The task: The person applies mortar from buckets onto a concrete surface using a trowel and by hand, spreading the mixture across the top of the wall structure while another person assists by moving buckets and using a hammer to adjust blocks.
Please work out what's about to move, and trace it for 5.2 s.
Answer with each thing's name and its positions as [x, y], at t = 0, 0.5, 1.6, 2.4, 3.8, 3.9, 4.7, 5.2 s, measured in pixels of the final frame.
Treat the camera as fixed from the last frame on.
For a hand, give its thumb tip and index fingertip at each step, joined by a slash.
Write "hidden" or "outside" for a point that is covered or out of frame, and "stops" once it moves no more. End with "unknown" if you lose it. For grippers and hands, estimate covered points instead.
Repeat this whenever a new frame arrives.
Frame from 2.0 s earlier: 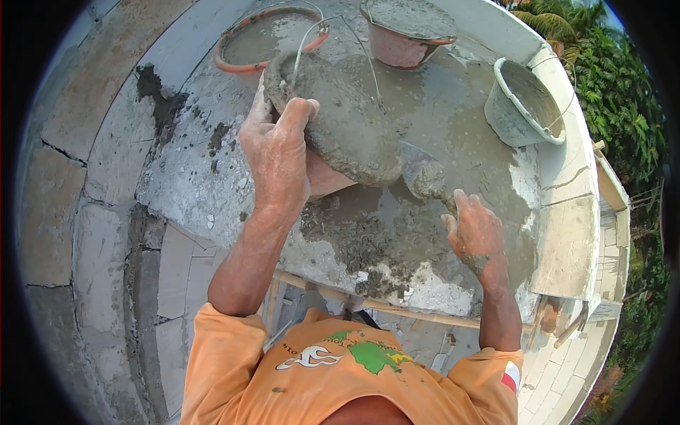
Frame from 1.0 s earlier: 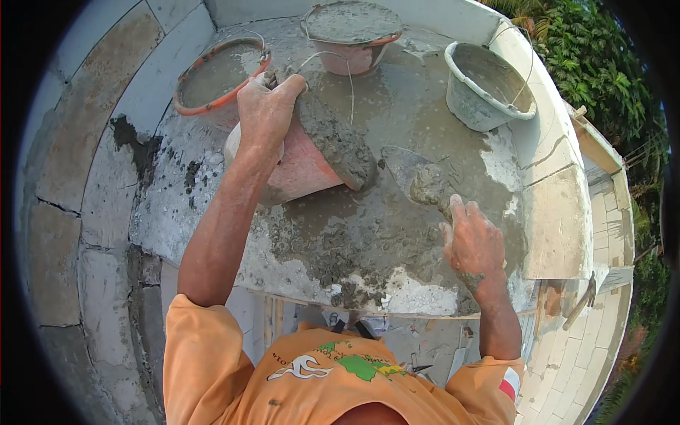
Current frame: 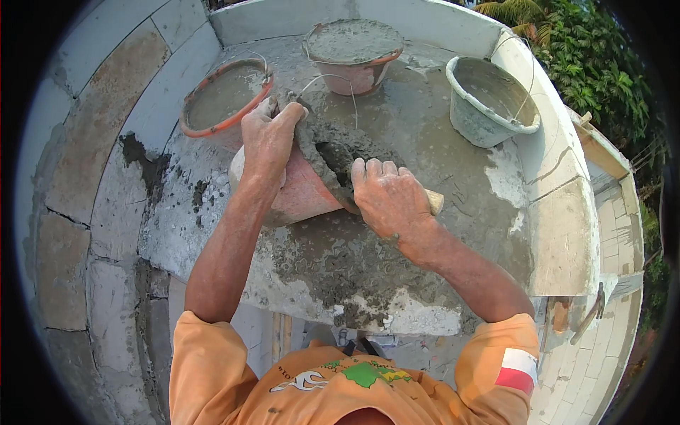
pink mortar bucket with wire handle: [305, 172] [312, 176] [284, 183] [318, 184] [263, 176] stops
wooden-handled trowel: [372, 183] [401, 147] [377, 211] [354, 234] [454, 229] [474, 238] [447, 229] [524, 245]
left hand: [303, 107]/[304, 110] [308, 119]/[307, 115] [244, 152]/[244, 126] [292, 156]/[280, 121] [189, 155]/[197, 140] stops
right hand: [377, 189]/[378, 180] [410, 161]/[413, 156] [406, 240]/[415, 216] [342, 252]/[365, 252] [473, 264]/[478, 234] [486, 275]/[495, 244] [461, 259]/[470, 232] [526, 267]/[539, 251]

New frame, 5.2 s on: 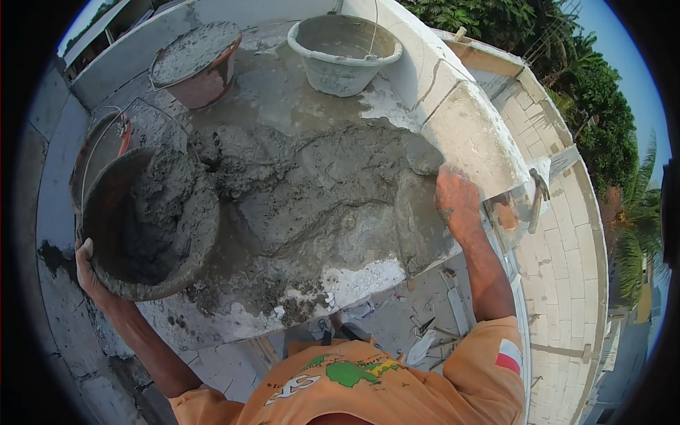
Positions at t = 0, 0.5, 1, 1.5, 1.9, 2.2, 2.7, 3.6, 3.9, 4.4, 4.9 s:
pink mortar bucket with wire handle: [151, 223] [153, 221] [154, 220] [152, 227] [153, 226] [151, 226] [151, 226] [148, 237] [142, 244] [141, 250] [139, 253]
wooden-handled trowel: [433, 168] [444, 196] [440, 178] [433, 185] [307, 177] [314, 143] [343, 127] [282, 141] [256, 191] [332, 207] [286, 208]
left hand: [86, 240]/[90, 224] [85, 240]/[89, 223] [85, 237]/[90, 223] [87, 248]/[90, 231] [87, 252]/[86, 233] [90, 251]/[87, 228] [92, 256]/[89, 234] [91, 279]/[89, 260] [91, 290]/[92, 271] [99, 295]/[102, 283] [104, 321]/[103, 307]
right hand: [445, 187]/[451, 166] [455, 223]/[463, 197] [449, 202]/[457, 187] [439, 205]/[449, 194] [337, 195]/[327, 164] [339, 155]/[335, 131] [364, 142]/[368, 134] [295, 150]/[301, 137] [285, 194]/[282, 184] [372, 220]/[342, 192] [317, 223]/[298, 192]

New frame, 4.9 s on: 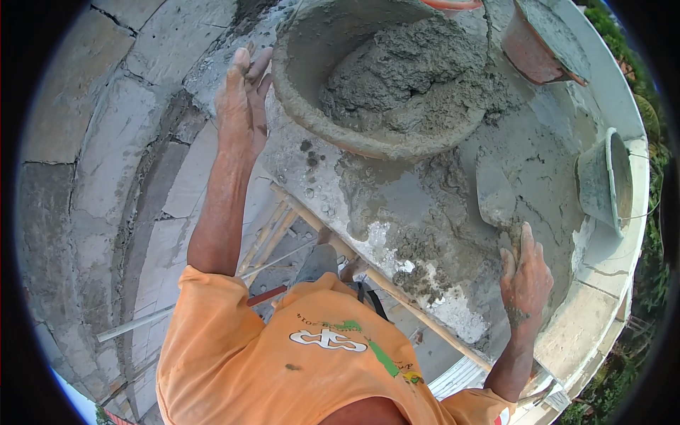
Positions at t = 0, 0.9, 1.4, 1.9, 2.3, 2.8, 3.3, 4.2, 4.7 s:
wooden-handled trowel: [505, 220] [490, 320] [452, 316] [487, 336] [488, 336] [499, 348] [471, 350] [513, 285] [508, 261]
left hand: [246, 62]/[254, 52] [286, 148]/[276, 130] [289, 141]/[277, 118] [290, 137]/[276, 118] [290, 138]/[276, 117] [292, 139]/[278, 117] [282, 136]/[273, 117] [302, 147]/[289, 126] [295, 139]/[280, 116]
right hand: [506, 256]/[525, 226] [480, 333]/[473, 326] [438, 342]/[459, 330] [480, 350]/[479, 346] [480, 351]/[475, 347] [490, 359]/[486, 356] [451, 370]/[474, 366] [501, 321]/[524, 300] [497, 298]/[516, 276]

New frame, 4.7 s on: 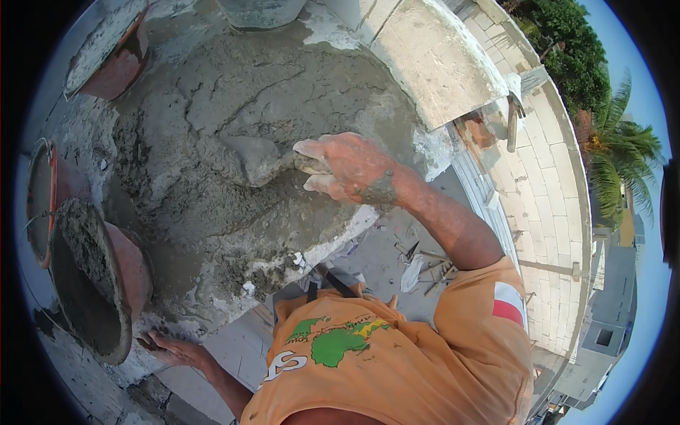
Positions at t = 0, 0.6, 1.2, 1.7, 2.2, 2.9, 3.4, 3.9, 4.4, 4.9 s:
wooden-handled trowel: [282, 164] [430, 184] [433, 181] [441, 221] [384, 237] [414, 187] [413, 178] [390, 167] [367, 156] [246, 154]
right hand: [323, 186]/[308, 151] [461, 208]/[454, 180] [474, 196]/[462, 179] [433, 244]/[441, 229] [381, 259]/[390, 251] [445, 221]/[441, 186] [445, 205]/[444, 179] [426, 190]/[425, 167] [410, 171]/[402, 143] [284, 150]/[266, 130]

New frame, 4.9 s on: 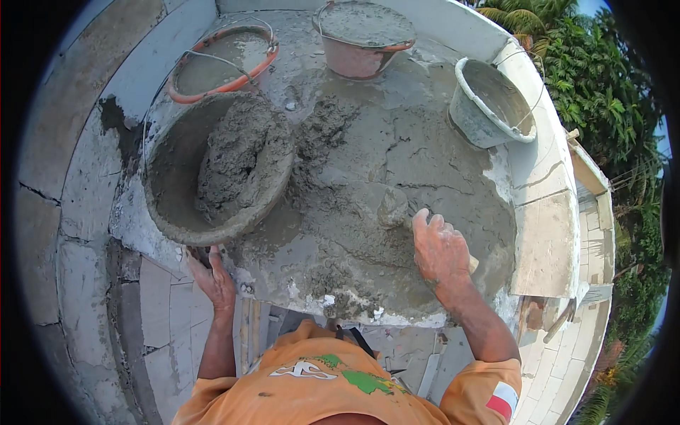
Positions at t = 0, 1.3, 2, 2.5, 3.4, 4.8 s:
wooden-handled trowel: [406, 217] [484, 179] [454, 185] [486, 200] [464, 210] [404, 274]
right hand: [431, 236]/[432, 215] [489, 200]/[494, 191] [473, 206]/[480, 199] [493, 229]/[502, 220] [475, 237]/[483, 223] [430, 302]/[431, 273]

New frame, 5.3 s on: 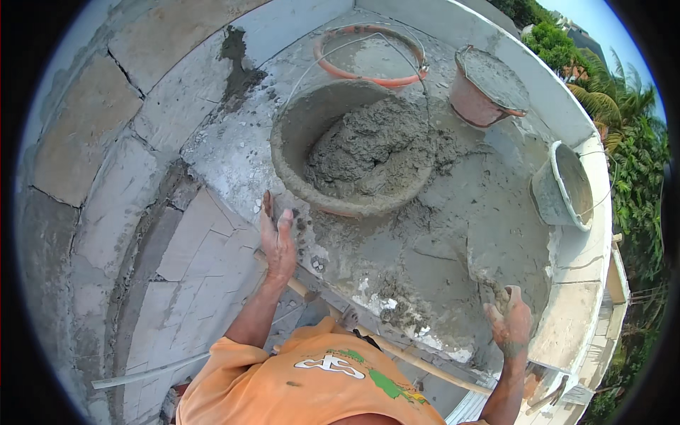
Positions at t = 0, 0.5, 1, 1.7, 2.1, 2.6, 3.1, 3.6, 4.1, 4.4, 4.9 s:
pink mortar bucket with wire handle: [354, 149] [353, 149] [384, 162] [389, 171] [396, 172] [388, 170] [376, 169] [353, 156] [352, 151] [344, 144] [343, 138]
wooden-handled trowel: [488, 282] [487, 259] [507, 218] [406, 196] [407, 205] [523, 252] [534, 346] [510, 369] [500, 371] stops
left hand: [286, 207]/[265, 191] [302, 96]/[313, 103] [352, 115]/[354, 95] [375, 133]/[374, 102] [366, 128]/[364, 95] [328, 115]/[332, 96] [302, 111]/[310, 100] [270, 101]/[286, 105] [277, 95]/[284, 97] [265, 85]/[277, 90] [272, 77]/[284, 84]
right hand: [491, 312]/[510, 289] [481, 288]/[493, 279] [507, 248]/[521, 232] [428, 214]/[436, 204] [432, 233]/[438, 222] [530, 297]/[536, 286] [532, 354]/[533, 361] [500, 384]/[502, 388] [492, 376]/[487, 380] [495, 366]/[489, 367] [492, 373]/[488, 371]

